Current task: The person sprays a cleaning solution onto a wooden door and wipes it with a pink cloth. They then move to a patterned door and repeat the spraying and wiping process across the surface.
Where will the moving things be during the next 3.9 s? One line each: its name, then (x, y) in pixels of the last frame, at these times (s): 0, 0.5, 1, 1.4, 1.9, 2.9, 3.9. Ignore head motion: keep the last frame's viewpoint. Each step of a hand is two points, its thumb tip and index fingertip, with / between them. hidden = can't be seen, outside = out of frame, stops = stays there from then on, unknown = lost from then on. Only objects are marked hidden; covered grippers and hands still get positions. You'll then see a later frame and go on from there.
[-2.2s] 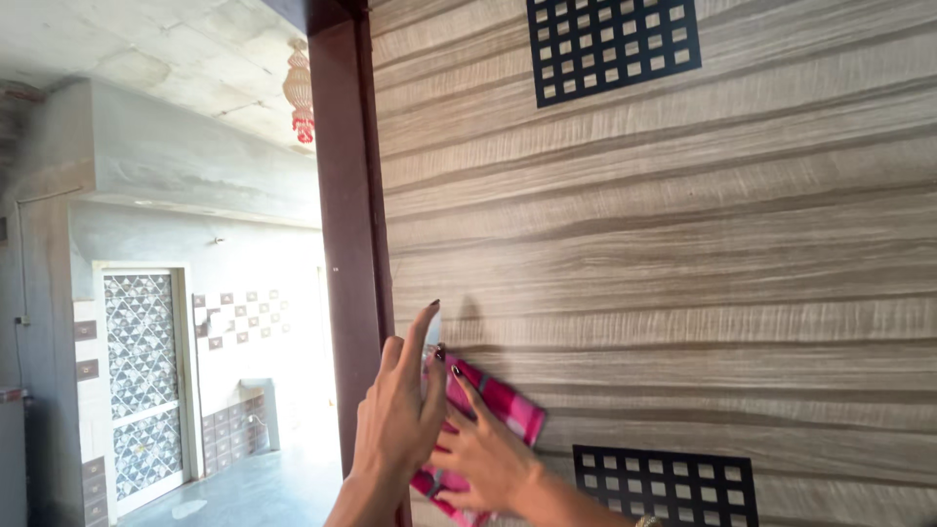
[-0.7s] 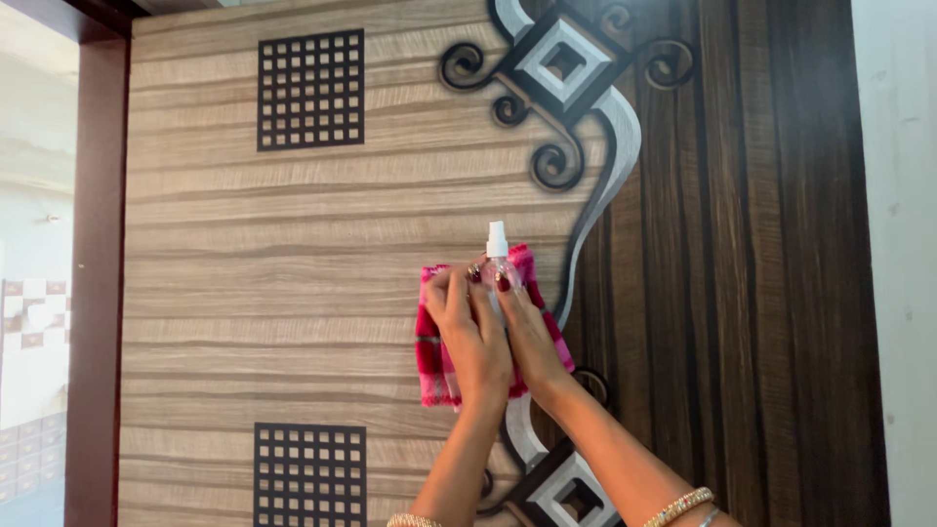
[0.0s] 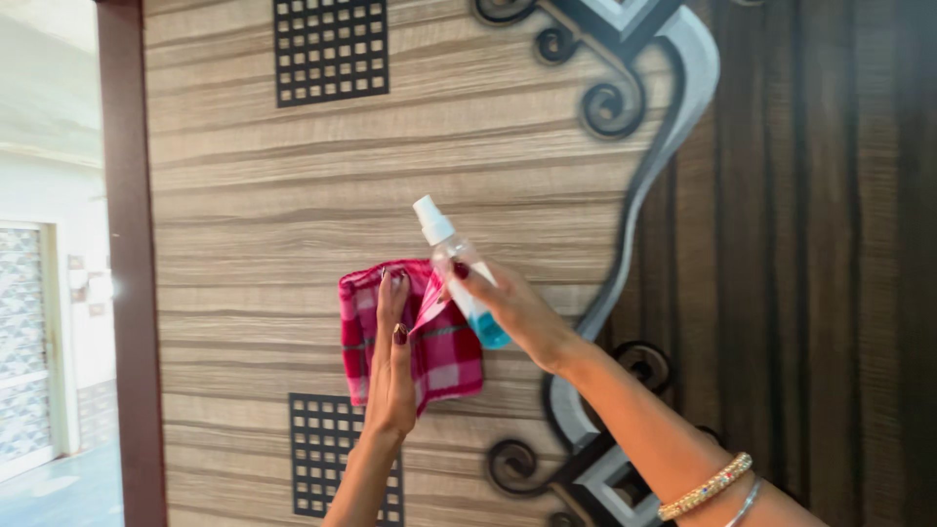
pink checked cloth: (410, 337) (387, 354) (362, 329) (227, 419) (294, 460) (506, 435) (485, 519)
small clear spray bottle: (464, 275) (423, 266) (411, 263) (338, 341) (298, 389) (621, 491) (511, 506)
left hand: (405, 328)/(387, 274) (434, 375)/(399, 327) (409, 347)/(392, 302) (295, 399)/(251, 369) (358, 486)/(322, 426) (590, 471)/(540, 400) outside/(538, 516)
right hand: (460, 273)/(437, 266) (411, 259)/(408, 285) (397, 262)/(401, 287) (318, 352)/(332, 338) (279, 409)/(293, 362) (594, 514)/(583, 409) (492, 522)/(495, 425)

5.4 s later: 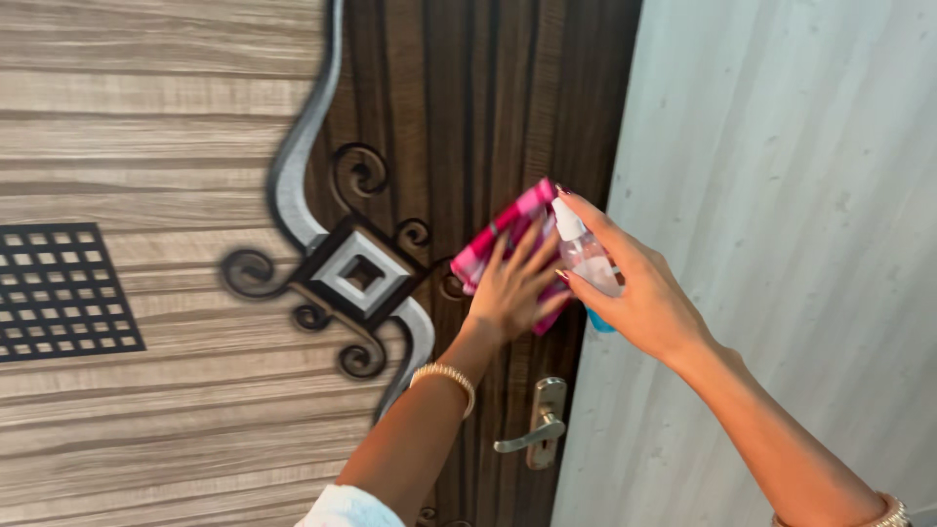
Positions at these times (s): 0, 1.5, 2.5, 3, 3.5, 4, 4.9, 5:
pink checked cloth: (515, 256) (425, 292) (496, 211) (559, 368) (521, 105) (442, 307) (335, 298) (302, 208)
small clear spray bottle: (587, 265) (582, 288) (597, 252) (628, 289) (602, 190) (529, 233) (365, 174) (353, 154)
left hand: (560, 301)/(563, 256) (452, 339)/(484, 286) (534, 252)/(536, 206) (561, 395)/(605, 359) (563, 156)/(559, 80) (471, 330)/(469, 277) (397, 299)/(344, 247) (367, 217)/(306, 153)
right hand: (565, 277)/(566, 194) (561, 299)/(563, 227) (577, 258)/(584, 195) (610, 292)/(616, 228) (580, 203)/(595, 126) (508, 239)/(501, 165) (360, 184)/(317, 114) (342, 161)/(297, 87)

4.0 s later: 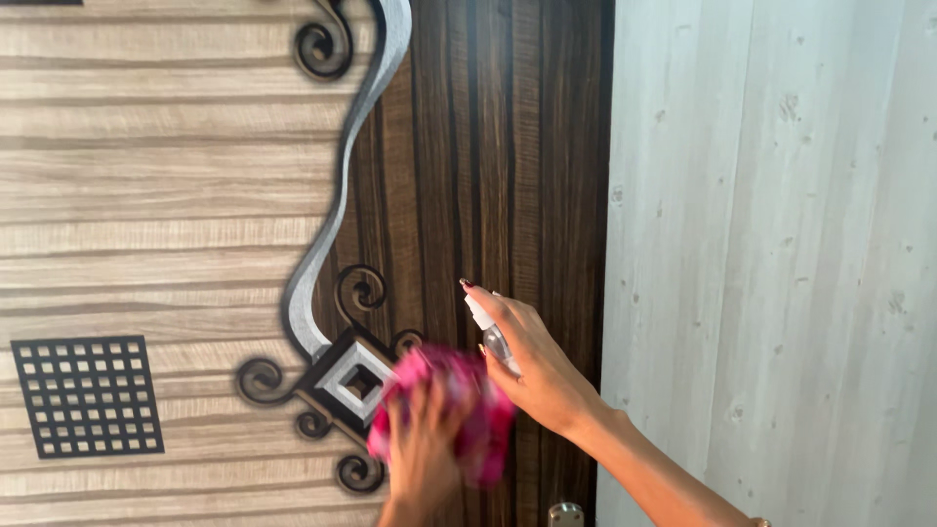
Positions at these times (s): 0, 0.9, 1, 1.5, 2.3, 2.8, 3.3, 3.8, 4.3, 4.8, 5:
pink checked cloth: (444, 414) (333, 404) (311, 319) (168, 158) outside (24, 351) outside outside outside outside outside
small clear spray bottle: (499, 348) (354, 295) (345, 278) (198, 151) (49, 140) (59, 183) outside outside outside outside outside
left hand: (473, 440)/(470, 383) (393, 406)/(344, 355) (369, 327)/(318, 273) (252, 182)/(182, 115) (82, 34)/outside (102, 340)/(11, 303) outside outside outside outside outside
right hand: (482, 353)/(468, 287) (352, 302)/(315, 248) (338, 283)/(301, 229) (203, 168)/(140, 84) (70, 161)/outside (68, 192)/outside outside outside outside outside outside

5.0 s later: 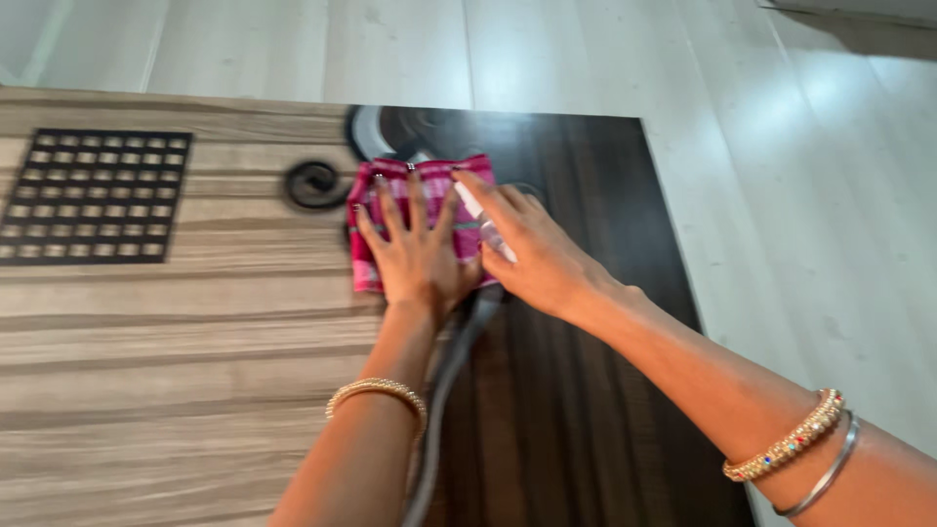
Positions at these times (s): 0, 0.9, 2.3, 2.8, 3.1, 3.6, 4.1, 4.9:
pink checked cloth: (425, 225) (345, 409) outside outside outside outside outside (139, 194)
small clear spray bottle: (492, 234) (381, 375) outside outside outside outside (94, 316) (248, 239)
left hand: (484, 254)/(450, 189) (415, 450)/(379, 365) outside outside outside outside outside (221, 218)/(174, 164)
right hand: (482, 249)/(461, 173) (374, 386)/(356, 301) outside outside outside outside (80, 350)/(59, 260) (235, 267)/(224, 198)

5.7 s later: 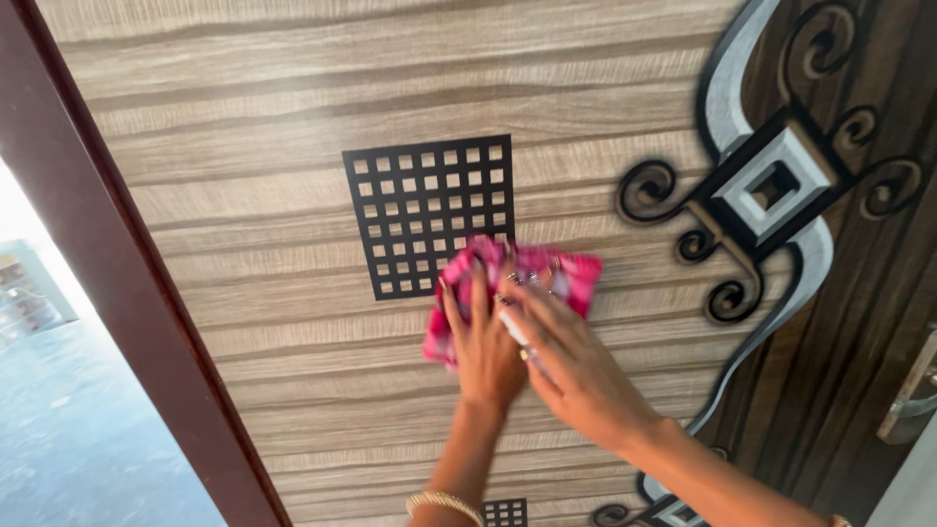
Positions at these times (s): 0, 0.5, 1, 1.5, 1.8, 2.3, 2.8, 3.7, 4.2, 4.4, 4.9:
pink checked cloth: (505, 303) (501, 355) (841, 263) (799, 322) (619, 386) (416, 405) (568, 439) (658, 412) (475, 371) (398, 410) (635, 237)
small clear spray bottle: (533, 354) (693, 358) outside outside (811, 391) (650, 408) (652, 474) outside (537, 520) (569, 484) (743, 274)
left hand: (528, 326)/(521, 279) (548, 349)/(508, 309) (860, 288)/(911, 232) (826, 357)/(873, 313) (646, 424)/(675, 375) (462, 408)/(445, 359) (603, 439)/(613, 418) (682, 420)/(679, 389) (534, 368)/(502, 347) (455, 380)/(402, 368) (660, 284)/(697, 221)
right hand: (520, 361)/(499, 305) (676, 357)/(662, 301) outside outside (784, 397)/(795, 335) (627, 407)/(646, 363) (637, 462)/(663, 452) outside (528, 501)/(513, 520) (557, 470)/(559, 480) (721, 272)/(753, 236)

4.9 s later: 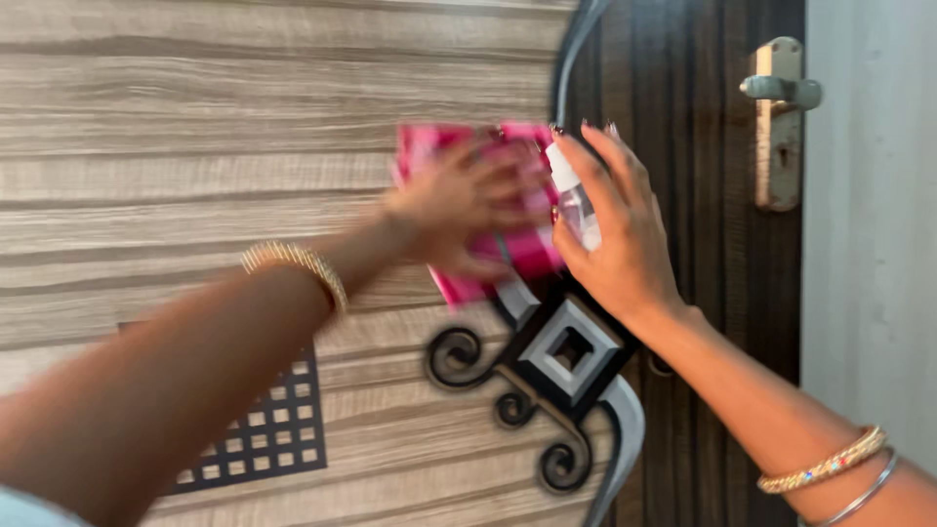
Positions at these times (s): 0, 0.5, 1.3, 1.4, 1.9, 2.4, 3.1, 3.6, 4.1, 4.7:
pink checked cloth: (480, 209) (550, 78) outside (619, 56) (645, 143) (694, 69) (787, 351) (600, 409) (749, 387) (581, 194)
small clear spray bottle: (577, 205) (743, 158) (759, 192) (767, 191) (839, 157) (933, 181) outside (827, 375) (850, 344) (767, 306)
left hand: (516, 264)/(543, 190) (567, 134)/(622, 78) (666, 31)/outside (668, 112)/(682, 27) (657, 201)/(719, 151) (756, 148)/(783, 68) (824, 418)/(854, 339) (633, 500)/(676, 393) (765, 470)/(777, 387) (647, 271)/(662, 172)
right hand: (561, 218)/(565, 140) (708, 166)/(749, 74) (724, 200)/(763, 119) (734, 199)/(773, 119) (794, 171)/(854, 85) (882, 188)/outside outside (805, 375)/(786, 344) (811, 329)/(879, 268) (737, 308)/(775, 221)

